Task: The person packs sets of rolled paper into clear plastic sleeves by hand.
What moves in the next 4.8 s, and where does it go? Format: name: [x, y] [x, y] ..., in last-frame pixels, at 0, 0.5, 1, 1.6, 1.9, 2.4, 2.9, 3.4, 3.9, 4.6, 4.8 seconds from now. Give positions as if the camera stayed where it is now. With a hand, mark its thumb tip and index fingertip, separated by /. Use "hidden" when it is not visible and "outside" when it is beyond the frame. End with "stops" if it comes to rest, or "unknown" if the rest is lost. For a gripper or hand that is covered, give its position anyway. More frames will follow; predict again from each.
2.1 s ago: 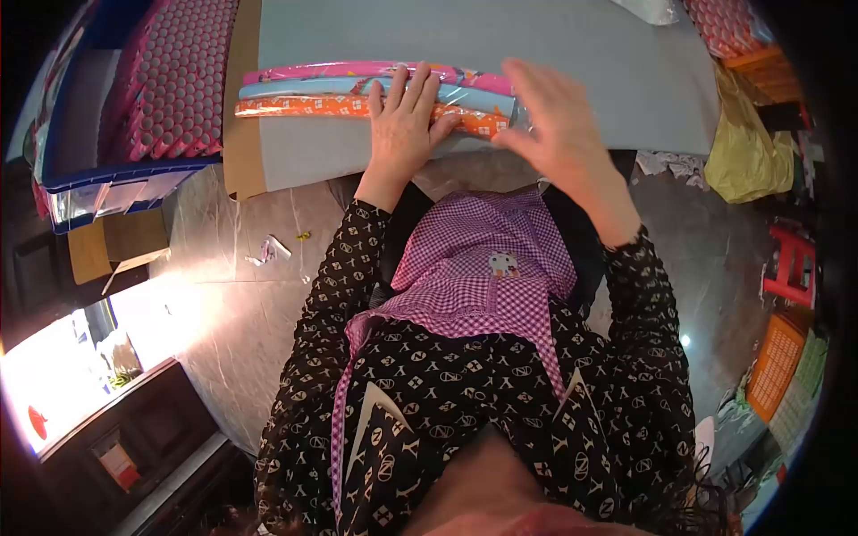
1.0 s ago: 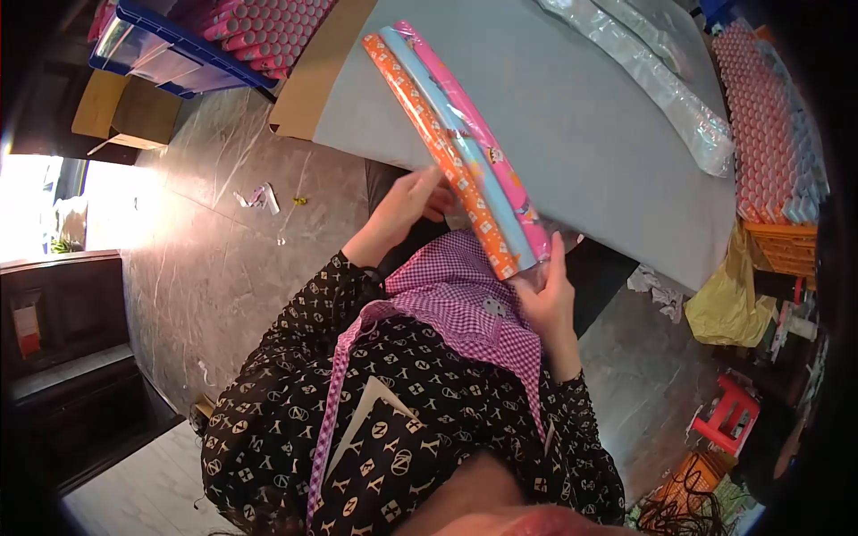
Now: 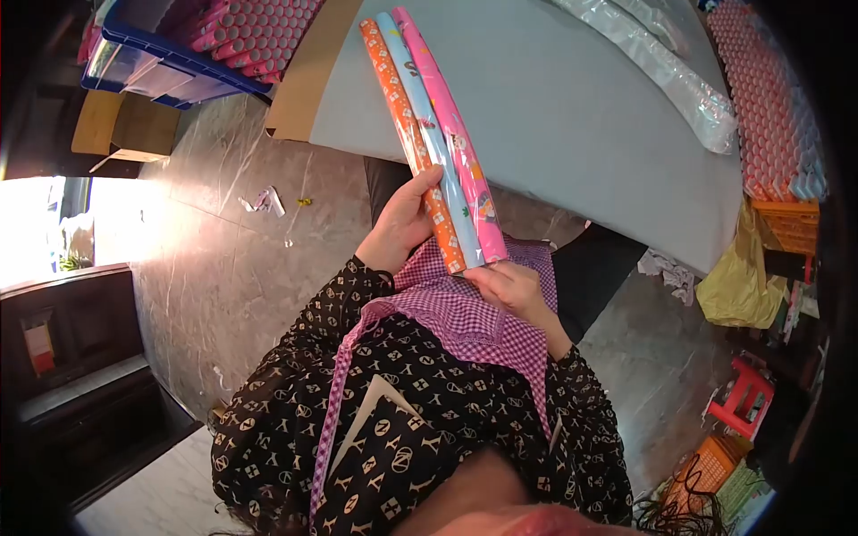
orange, blue and pink paper rolls in a clear sleeve: [437, 134] [452, 122] [477, 87] [479, 78] [483, 81] [474, 68] [465, 60] [462, 59] [468, 71] stops
left hand: [436, 166]/[454, 164] [397, 123]/[399, 130] [514, 112]/[499, 76] [539, 117]/[522, 71] [535, 111]/[524, 67] [557, 144]/[550, 97] unknown
right hand: [478, 282]/[469, 274] [504, 255]/[499, 246] [565, 198]/[559, 191] [618, 199]/[624, 190] [641, 207]/[636, 205] [593, 213]/[590, 198] [582, 190]/[595, 174] [591, 214]/[587, 210] [564, 195]/[554, 189] [565, 192]/[556, 183] [557, 188]/[549, 178]

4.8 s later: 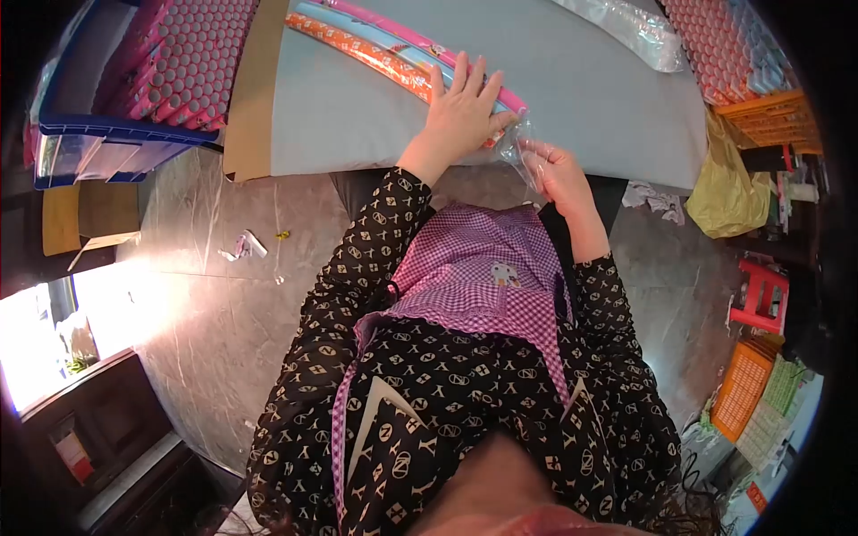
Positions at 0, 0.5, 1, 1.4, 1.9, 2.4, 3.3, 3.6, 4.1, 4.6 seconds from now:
left hand: [512, 116]/[497, 72] [512, 124]/[499, 79] [508, 125]/[499, 79] [509, 125]/[497, 81] [508, 123]/[497, 82] [507, 127]/[496, 86] [503, 140]/[493, 97] [504, 141]/[494, 97] [505, 142]/[495, 97] [506, 169]/[500, 120]
right hand: [526, 149]/[515, 142] [524, 142]/[511, 145] [508, 130]/[508, 144] [512, 127]/[513, 139] [514, 128]/[519, 137] [517, 129]/[520, 140] [560, 170]/[546, 169] [599, 153]/[594, 136] [511, 171]/[527, 106] [523, 183]/[531, 156]

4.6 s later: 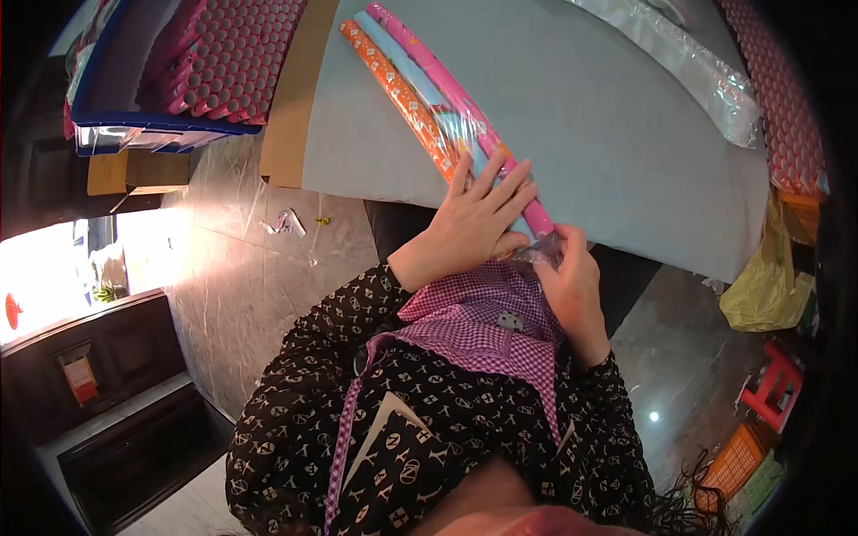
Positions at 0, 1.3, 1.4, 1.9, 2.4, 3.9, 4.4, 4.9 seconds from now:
orange, blue and pink paper rolls in a clear sleeve: [454, 118] [443, 138] [443, 140] [441, 144] [445, 137] [530, 156] [533, 155] [482, 198]
left hand: [525, 241]/[531, 186] [498, 283]/[533, 259] [504, 280]/[533, 257] [519, 278]/[542, 258] [530, 274]/[535, 255] [500, 163]/[526, 166] [465, 187]/[477, 171] [460, 196]/[488, 189]
right hand: [541, 257]/[559, 227] [515, 277]/[502, 297] [519, 279]/[504, 299] [519, 319]/[492, 289] [540, 277]/[544, 249] [601, 291]/[587, 296] [601, 296]/[583, 298] [557, 347]/[551, 353]

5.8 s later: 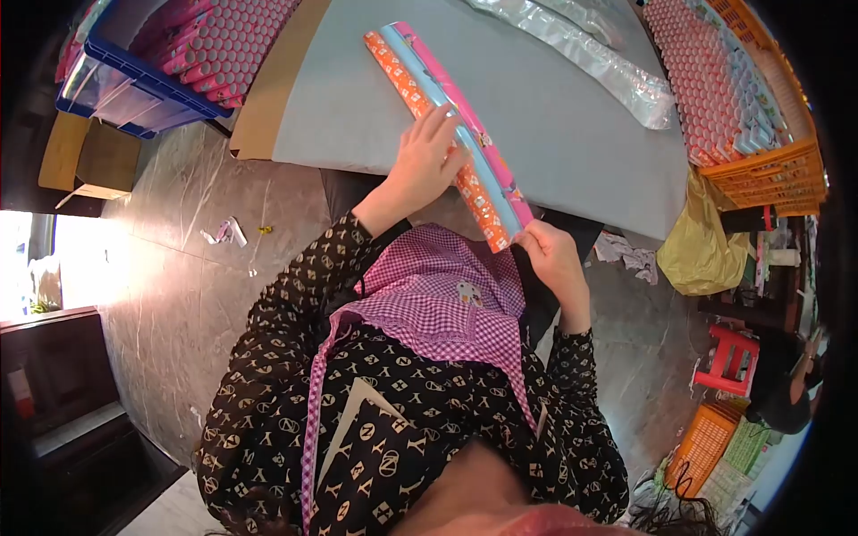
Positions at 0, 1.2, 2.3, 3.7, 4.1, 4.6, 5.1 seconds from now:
orange, blue and pink paper rolls in a clear sleeve: [456, 129] [445, 95] [440, 94] [440, 94] [440, 94] [436, 89] [428, 88]
left hand: [465, 151]/[458, 117] [480, 108]/[473, 77] stops
right hand: [522, 235]/[528, 238] [580, 183]/[584, 176] [573, 187]/[571, 183] [550, 184]/[538, 176] [537, 180]/[532, 185] [526, 166]/[526, 178] [525, 161]/[526, 170]

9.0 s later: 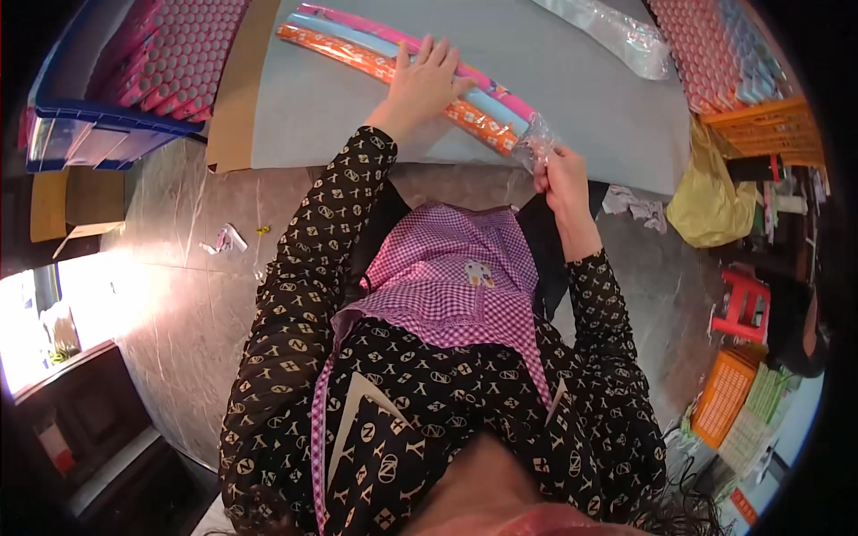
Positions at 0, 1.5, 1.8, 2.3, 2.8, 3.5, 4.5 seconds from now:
right hand: [533, 141]/[535, 152] [538, 124]/[536, 129] [532, 122]/[530, 124] [536, 128]/[534, 131] [521, 145]/[523, 161] [525, 151]/[527, 163] [522, 147]/[528, 125]

